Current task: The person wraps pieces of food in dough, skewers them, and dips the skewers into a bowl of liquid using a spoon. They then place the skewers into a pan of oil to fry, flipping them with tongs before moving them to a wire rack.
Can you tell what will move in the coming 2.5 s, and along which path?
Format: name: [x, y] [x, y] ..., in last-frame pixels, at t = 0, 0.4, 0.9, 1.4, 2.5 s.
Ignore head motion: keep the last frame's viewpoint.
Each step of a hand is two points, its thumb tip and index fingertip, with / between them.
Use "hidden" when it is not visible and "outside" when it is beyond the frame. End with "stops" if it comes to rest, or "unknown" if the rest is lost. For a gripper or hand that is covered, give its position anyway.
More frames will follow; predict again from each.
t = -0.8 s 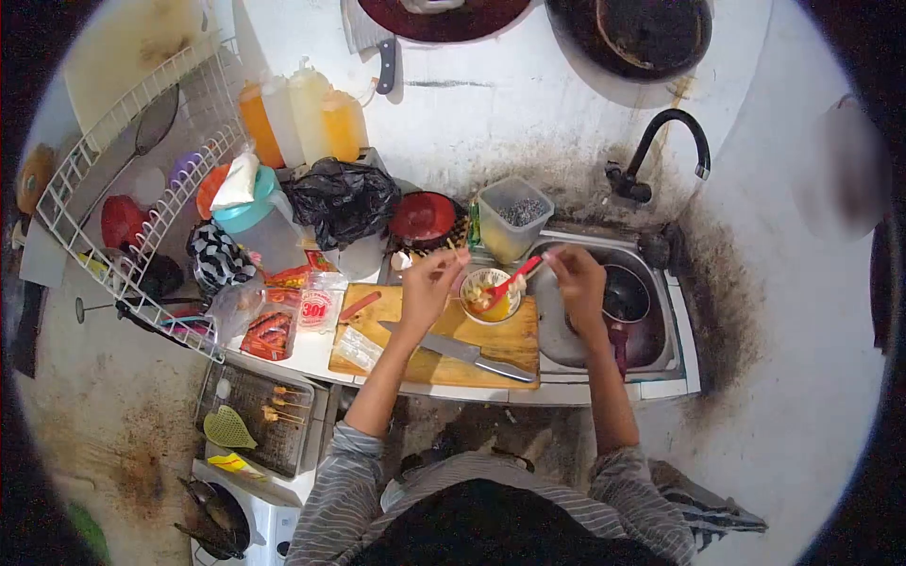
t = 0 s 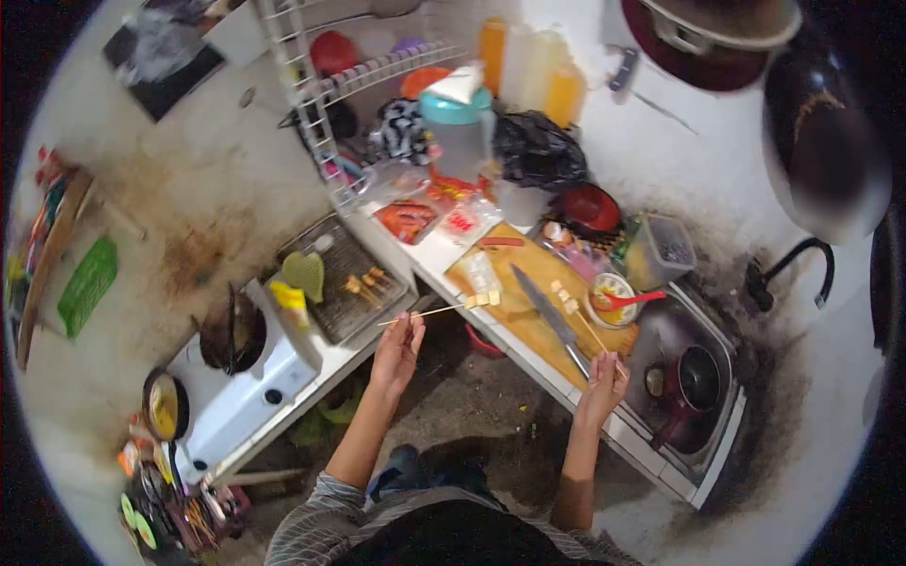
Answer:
bamboo skewer with dough-wrapped pieces: [444, 308] [283, 410] [182, 523] [143, 503] [134, 476]
bamboo skewer with dough-wrapped pieces: [585, 321] [372, 404] [211, 499] [163, 462] [156, 404]
left hand: [400, 316]/[405, 317] [253, 427]/[262, 424] [178, 537]/[182, 536] [140, 518]/[145, 516] [131, 487]/[135, 488]
right hand: [615, 360]/[616, 361] [414, 414]/[417, 413] [221, 499]/[229, 498] [164, 452]/[170, 452] [145, 387]/[146, 372]

